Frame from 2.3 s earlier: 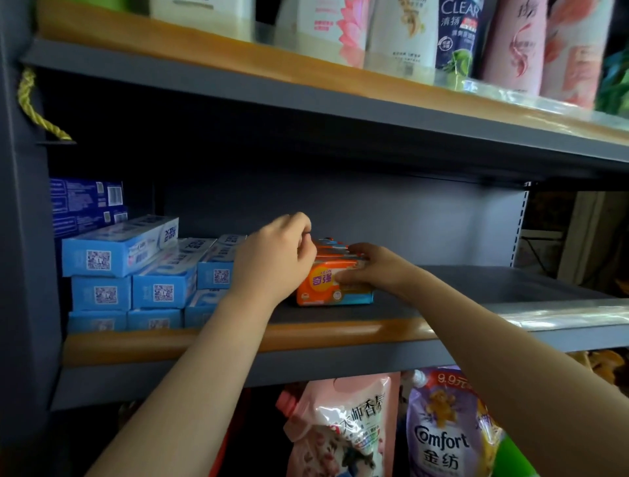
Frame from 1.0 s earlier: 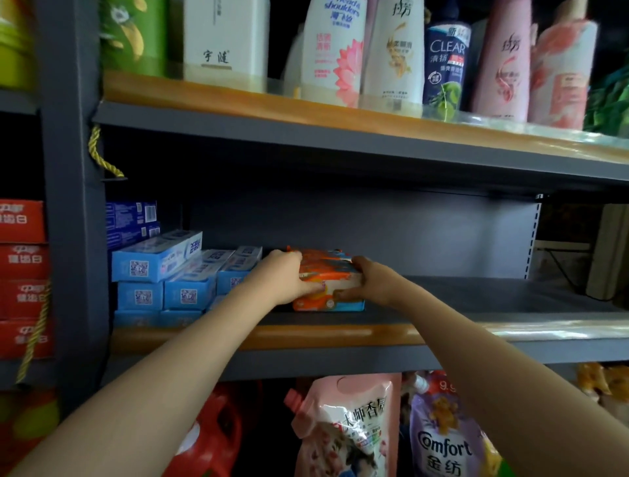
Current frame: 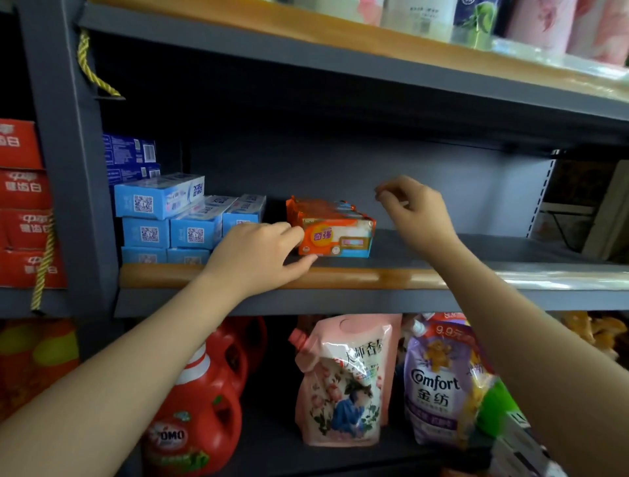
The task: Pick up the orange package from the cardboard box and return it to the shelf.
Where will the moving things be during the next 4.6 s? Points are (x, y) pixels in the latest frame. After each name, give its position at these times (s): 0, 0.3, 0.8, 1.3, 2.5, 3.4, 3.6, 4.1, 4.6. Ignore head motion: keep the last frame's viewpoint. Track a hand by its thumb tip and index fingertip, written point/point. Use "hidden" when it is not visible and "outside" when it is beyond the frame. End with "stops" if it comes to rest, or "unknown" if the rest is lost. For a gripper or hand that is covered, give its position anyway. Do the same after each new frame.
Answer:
orange and blue soap pack: hidden outside outside outside (374, 254) (338, 237) (338, 237) hidden hidden
orange and blue soap pack: hidden hidden outside outside (310, 328) (308, 297) (344, 260) (343, 235) (332, 244)
left hand: (314, 252)/(288, 251) (368, 343)/(370, 332) outside outside (294, 351)/(276, 298) (293, 312)/(281, 258) (328, 272)/(317, 212) (286, 305)/(271, 260) (289, 309)/(272, 261)
right hand: (384, 191)/(377, 188) (416, 386)/(402, 367) outside outside (368, 247)/(370, 219) (319, 267)/(307, 248) (348, 259)/(338, 219) (346, 233)/(344, 201) (340, 231)/(329, 214)

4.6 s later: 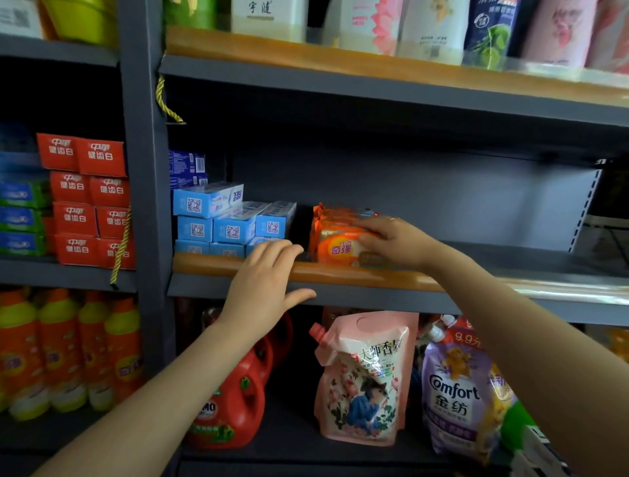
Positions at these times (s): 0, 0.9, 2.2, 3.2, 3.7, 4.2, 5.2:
orange and blue soap pack: hidden outside (404, 238) (342, 243) (356, 248) (362, 248) (361, 245)
left hand: (308, 300)/(295, 257) outside (325, 282)/(322, 254) (322, 249)/(309, 226) (340, 239)/(313, 236) (352, 243)/(326, 217) (360, 252)/(335, 201)
right hand: (357, 233)/(348, 218) outside (397, 238)/(392, 196) (340, 233)/(324, 213) (374, 248)/(373, 242) (388, 251)/(380, 238) (415, 227)/(407, 212)

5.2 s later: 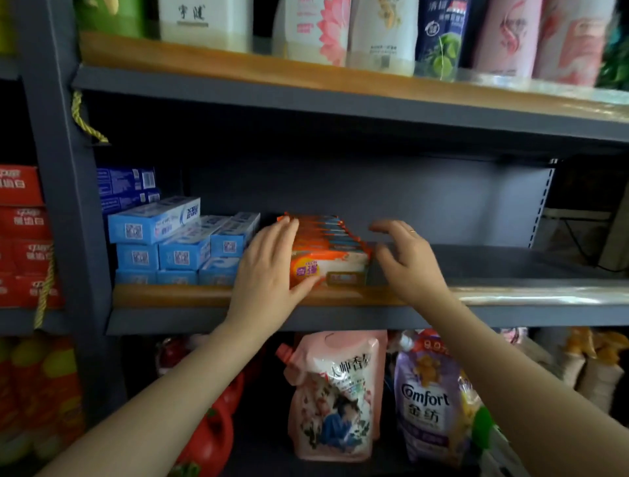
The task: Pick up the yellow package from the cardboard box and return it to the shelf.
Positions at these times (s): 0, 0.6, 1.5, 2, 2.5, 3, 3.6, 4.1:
yellow soap pack: hidden outside outside outside (528, 460) (467, 262) (395, 260) (358, 245)
yellow soap pack: hidden outside outside outside outside (364, 284) (360, 245) (354, 252)
left hand: (321, 271)/(293, 219) outside outside outside outside (381, 321)/(349, 249) (371, 256)/(350, 196) (372, 242)/(346, 202)
right hand: (378, 242)/(369, 225) outside outside outside outside/(521, 443) (468, 267)/(487, 243) (387, 248)/(398, 240) (370, 251)/(367, 238)

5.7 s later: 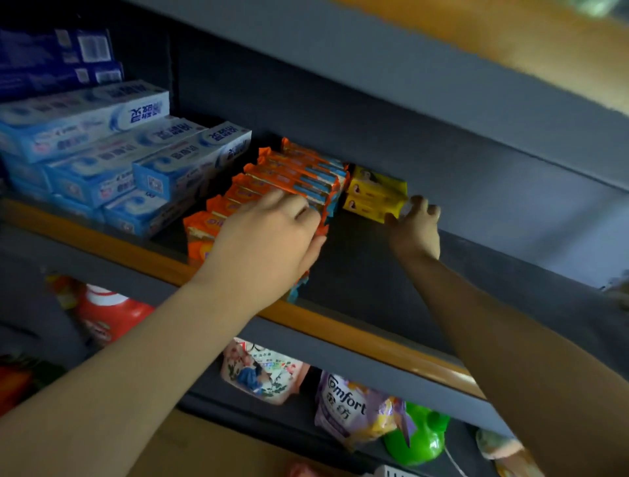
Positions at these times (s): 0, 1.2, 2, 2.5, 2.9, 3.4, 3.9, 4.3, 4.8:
yellow soap pack: hidden outside outside outside (458, 299) (366, 238) (376, 203) stops
yellow soap pack: hidden hidden outside outside (422, 304) (320, 213) (359, 223) (392, 218) (367, 204)
left hand: (324, 231)/(303, 233) outside outside outside (343, 345)/(328, 238) (302, 274)/(294, 193) (338, 281)/(326, 207) (335, 305)/(325, 208) (304, 290)/(325, 211)
right hand: (389, 213)/(405, 200) outside outside outside (424, 320)/(462, 291) (372, 253)/(384, 233) (381, 251)/(371, 218) (390, 245)/(421, 226) (366, 228)/(406, 210)

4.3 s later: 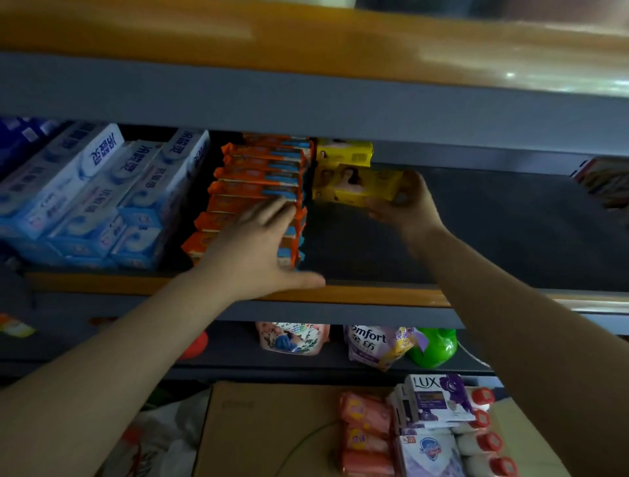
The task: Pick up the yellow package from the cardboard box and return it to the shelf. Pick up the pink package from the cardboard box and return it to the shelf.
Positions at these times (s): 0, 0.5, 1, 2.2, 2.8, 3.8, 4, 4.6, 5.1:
yellow soap pack: (359, 186) (338, 175) (342, 170) hidden hidden (350, 173) stops
pink soap pack: (361, 458) (361, 458) (361, 458) (361, 458) (398, 451) (400, 239) (360, 220) (347, 196) (347, 196)
pink soap pack: (362, 471) (362, 471) (362, 471) (362, 471) (362, 472) (303, 295) (311, 256) (317, 281) (370, 225)
left hand: (330, 278)/(299, 193) (302, 271)/(299, 195) (304, 268)/(299, 196) (332, 472)/(331, 442) outside/(347, 459) (256, 272)/(274, 271) (276, 238)/(279, 230) (297, 265)/(292, 260) (305, 265)/(298, 236)
right hand: (367, 204)/(391, 177) (342, 192)/(375, 163) (354, 186)/(360, 162) (370, 414)/(366, 394) (386, 455)/(383, 446) (395, 254)/(409, 232) (357, 231)/(373, 216) (367, 208)/(372, 203) (367, 234)/(382, 215)

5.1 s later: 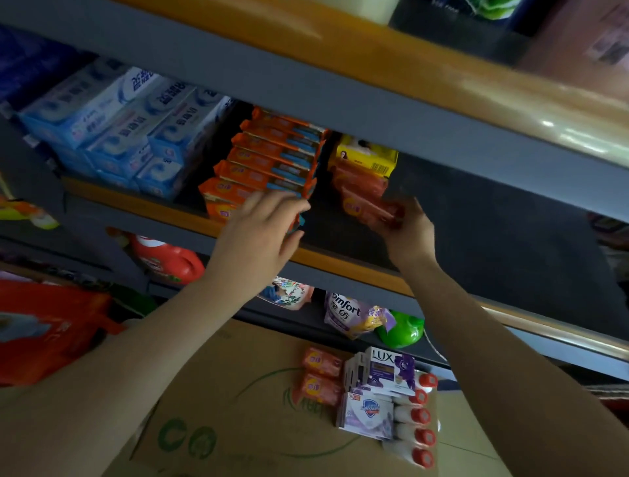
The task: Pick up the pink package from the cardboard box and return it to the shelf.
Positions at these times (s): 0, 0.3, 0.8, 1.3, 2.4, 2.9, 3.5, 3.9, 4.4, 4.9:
pink soap pack: (371, 208) (361, 199) (349, 190) stops
pink soap pack: (320, 389) (320, 389) (320, 389) (320, 389) (349, 386) (418, 341) (420, 247) (373, 236) (335, 222) (331, 221)
pink soap pack: (322, 362) (322, 362) (322, 362) (322, 362) (313, 369) (307, 310) (335, 201) (343, 203) stops
left hand: (301, 230)/(302, 203) (277, 242)/(285, 202) (281, 278)/(299, 251) (251, 396)/(265, 377) (312, 381)/(306, 356) (326, 342)/(316, 307) (333, 200)/(337, 184) (341, 211)/(341, 202) (289, 254)/(294, 250) (280, 248)/(286, 245)
right hand: (366, 216)/(385, 202) (357, 204)/(390, 194) (389, 218)/(407, 206) (322, 401)/(322, 388) (350, 393)/(345, 384) (424, 353)/(408, 329) (418, 258)/(425, 233) (375, 243)/(380, 218) (334, 228)/(379, 206) (335, 227)/(334, 183)

